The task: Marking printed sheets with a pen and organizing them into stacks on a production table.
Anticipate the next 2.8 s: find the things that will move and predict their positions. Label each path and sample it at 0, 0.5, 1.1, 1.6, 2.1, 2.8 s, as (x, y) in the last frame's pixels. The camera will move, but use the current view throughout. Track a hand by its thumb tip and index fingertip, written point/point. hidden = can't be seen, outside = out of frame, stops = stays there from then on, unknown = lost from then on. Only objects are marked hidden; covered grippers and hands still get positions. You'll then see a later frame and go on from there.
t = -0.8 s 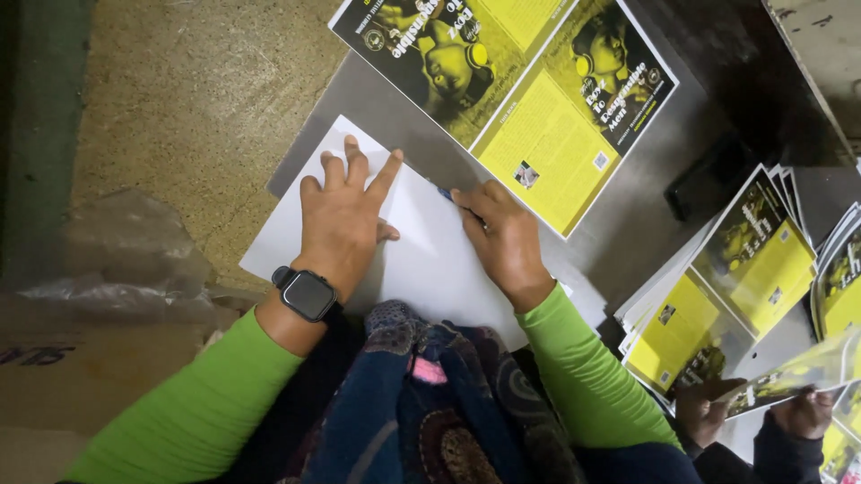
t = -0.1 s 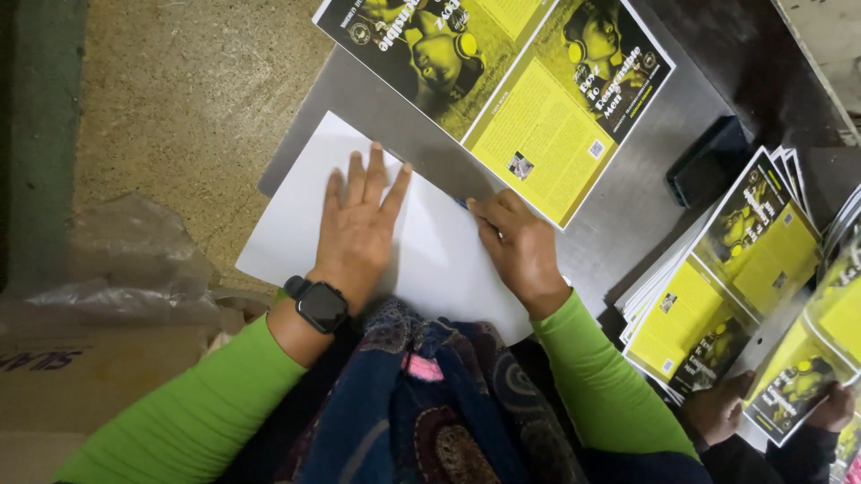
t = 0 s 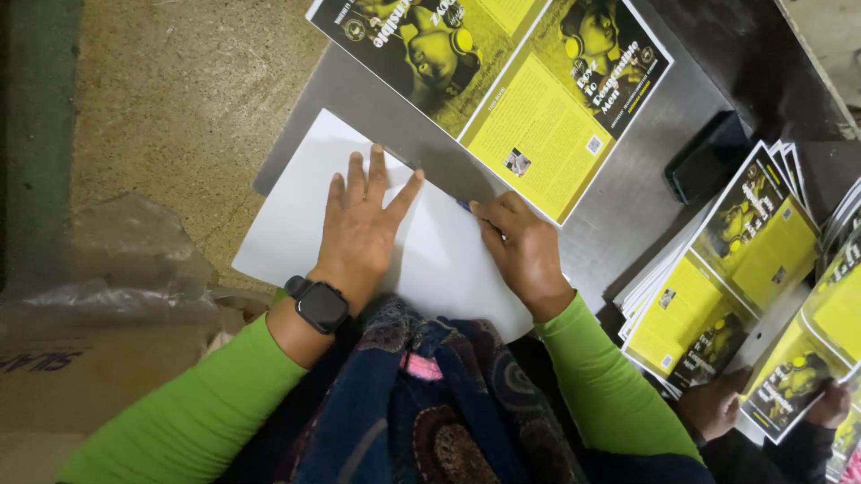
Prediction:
blue pen: (474, 211) (467, 202) (444, 192) (445, 191) (475, 212) (531, 249)
left hand: (392, 229)/(415, 174) (383, 231)/(419, 192) (381, 232)/(417, 189) (381, 237)/(417, 188) (413, 244)/(429, 190) (422, 252)/(437, 189)
right hand: (479, 221)/(473, 212) (469, 207)/(462, 194) (451, 198)/(439, 183) (455, 200)/(443, 189) (484, 222)/(476, 213) (539, 257)/(534, 246)

